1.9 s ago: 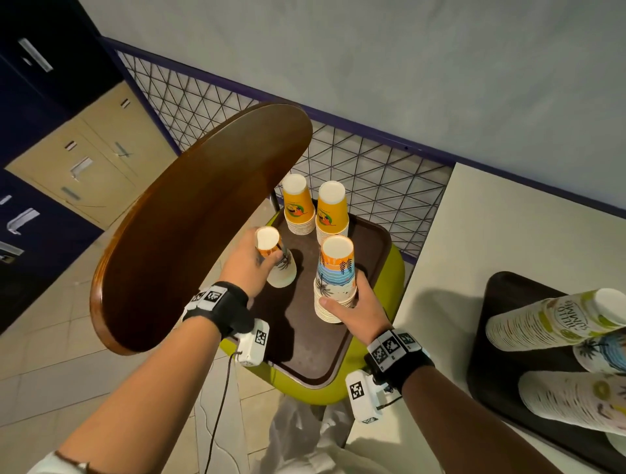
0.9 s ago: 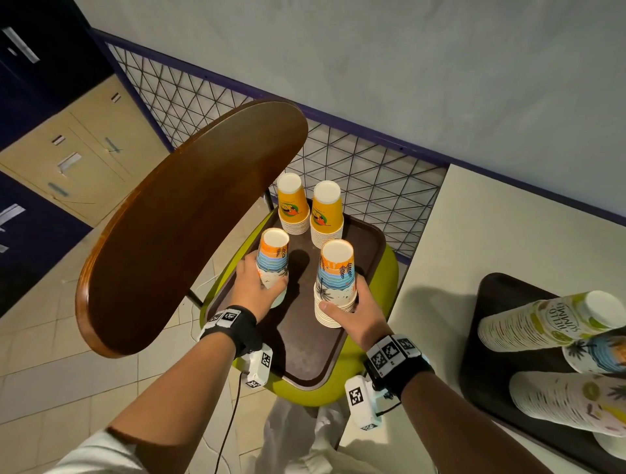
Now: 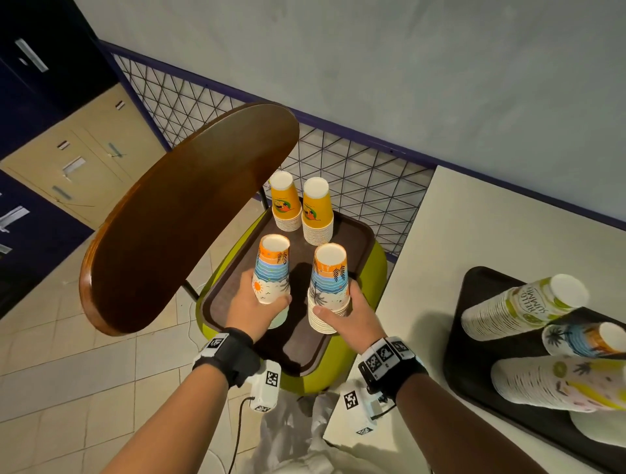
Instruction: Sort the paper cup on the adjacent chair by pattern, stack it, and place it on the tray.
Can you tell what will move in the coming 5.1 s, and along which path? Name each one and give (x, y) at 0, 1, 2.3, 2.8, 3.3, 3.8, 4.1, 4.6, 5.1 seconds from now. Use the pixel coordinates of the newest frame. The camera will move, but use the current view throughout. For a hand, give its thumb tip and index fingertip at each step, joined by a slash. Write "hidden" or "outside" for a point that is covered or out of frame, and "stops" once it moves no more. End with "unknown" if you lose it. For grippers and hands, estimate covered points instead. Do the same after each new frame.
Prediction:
beach-pattern paper cup stack: (329, 287) (543, 449) outside outside outside outside outside outside outside
beach-pattern paper cup stack: (272, 277) (433, 420) outside outside outside outside outside outside outside
left hand: (289, 298)/(264, 273) (461, 465)/(431, 413) outside outside outside outside outside outside outside
right hand: (314, 311)/(331, 283) (504, 473)/(503, 401) outside outside outside (624, 357)/(609, 296) outside outside outside

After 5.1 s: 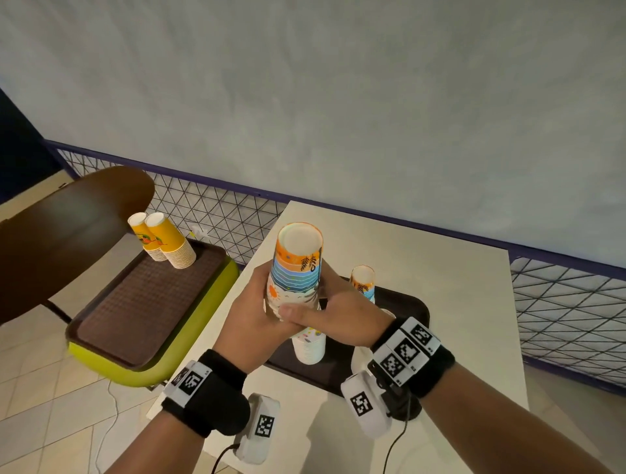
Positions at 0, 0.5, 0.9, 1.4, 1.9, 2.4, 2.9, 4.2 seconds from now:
beach-pattern paper cup stack: (295, 272) (343, 222) (383, 225) (363, 272) stops
left hand: (313, 314)/(290, 266) (309, 311)/(283, 253) (300, 312)/(283, 269) (306, 318)/(298, 282) (310, 326)/(311, 310) (289, 317)/(290, 297) (138, 258)/(135, 245) (139, 231)/(140, 218)
right hand: (281, 307)/(288, 262) (330, 260)/(333, 220) (369, 253)/(372, 219) (355, 290)/(358, 251) (377, 236)/(384, 208) (248, 250)/(247, 222) (135, 249)/(147, 217) (148, 244)/(150, 225)

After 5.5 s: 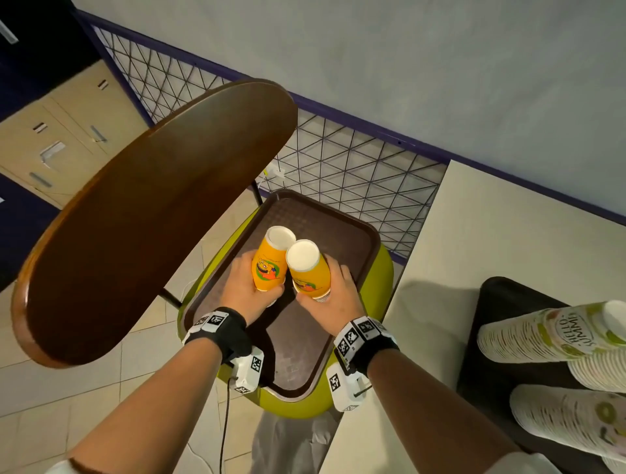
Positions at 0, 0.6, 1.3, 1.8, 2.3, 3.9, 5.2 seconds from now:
yellow cartoon paper cup stack: (309, 271) (386, 255) hidden outside outside outside outside
yellow cartoon paper cup stack: (271, 261) (291, 263) outside outside outside hidden outside
left hand: (284, 288)/(267, 258) (326, 305)/(296, 262) outside unknown
right hand: (295, 296)/(319, 256) (360, 294)/(391, 254) unknown

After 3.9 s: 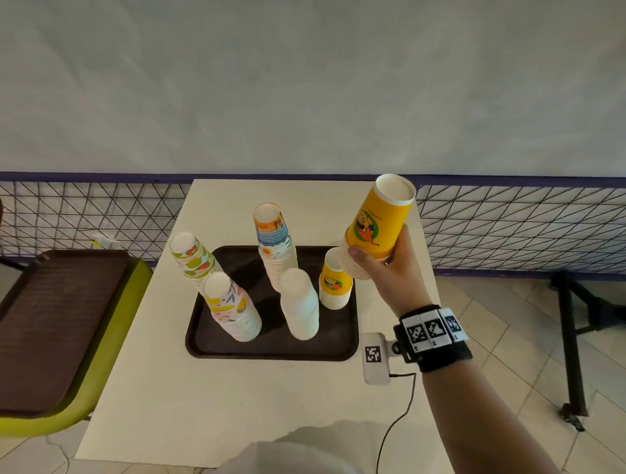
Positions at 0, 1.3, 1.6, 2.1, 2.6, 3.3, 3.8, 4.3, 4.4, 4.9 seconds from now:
beach-pattern paper cup stack: (283, 275) (283, 275) (283, 275) (283, 275) (283, 275) (283, 275) (283, 275) (277, 278) (276, 278) (269, 292)
beach-pattern paper cup stack: (274, 235) (274, 235) (274, 235) (274, 235) (274, 235) (274, 235) (274, 235) (277, 241) (273, 241) (261, 259)
yellow cartoon paper cup stack: (335, 280) (335, 280) (335, 280) (333, 295) (334, 305) stops
yellow cartoon paper cup stack: hidden (336, 259) (336, 259) (332, 263) (332, 274) (332, 275) (322, 267) stops
plain white paper cup stack: (299, 304) (299, 304) (299, 304) (305, 307) (303, 294) (301, 292) (292, 286) stops

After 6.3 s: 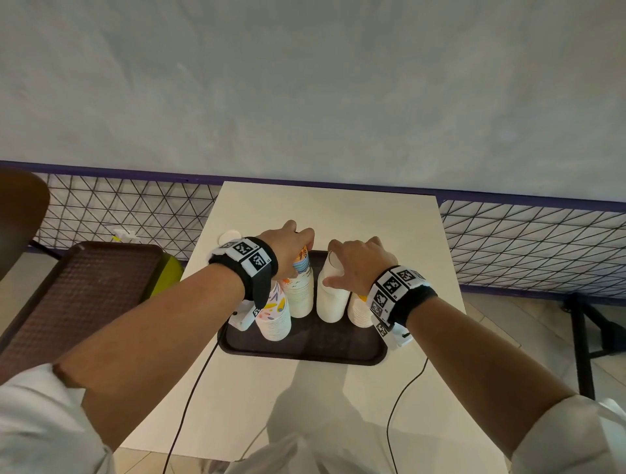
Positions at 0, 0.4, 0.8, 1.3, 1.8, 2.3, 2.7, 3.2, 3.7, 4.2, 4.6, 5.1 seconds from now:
beach-pattern paper cup stack: (300, 301) (298, 301) (298, 301) (287, 301) (283, 304) (276, 309) stops
beach-pattern paper cup stack: (299, 265) (295, 262) (295, 262) (284, 267) (277, 270) (274, 247) stops
plain white paper cup stack: (332, 291) (326, 267) stops
pink and yellow patterned cup stack: (273, 311) (273, 311) (261, 304) (243, 304) (243, 295) (240, 293) (244, 291) (248, 289) stops
green fruit-pattern cup stack: (230, 239) (230, 239) (230, 239) (230, 239) (230, 239) (228, 266) (231, 270) (226, 275) (231, 275) (231, 276) (229, 281) (229, 282)
left hand: (291, 273)/(305, 246) (296, 269)/(305, 217) (278, 305)/(269, 259) (255, 301)/(260, 268) (253, 288)/(254, 258) (222, 269)/(239, 220) (228, 267)/(242, 235) (224, 268)/(236, 235) (241, 270)/(235, 233) (241, 279)/(233, 245) (238, 284)/(230, 254) (239, 286)/(228, 252)
right hand: (326, 278)/(337, 253) (320, 288)/(328, 246) (307, 253)/(307, 208) (279, 265)/(275, 234) (279, 267)/(276, 237) (237, 280)/(244, 245) (244, 283)/(253, 262) (254, 272)/(262, 255) (250, 277)/(260, 251) (258, 270)/(263, 251) (254, 273)/(266, 255) (251, 274)/(267, 259)

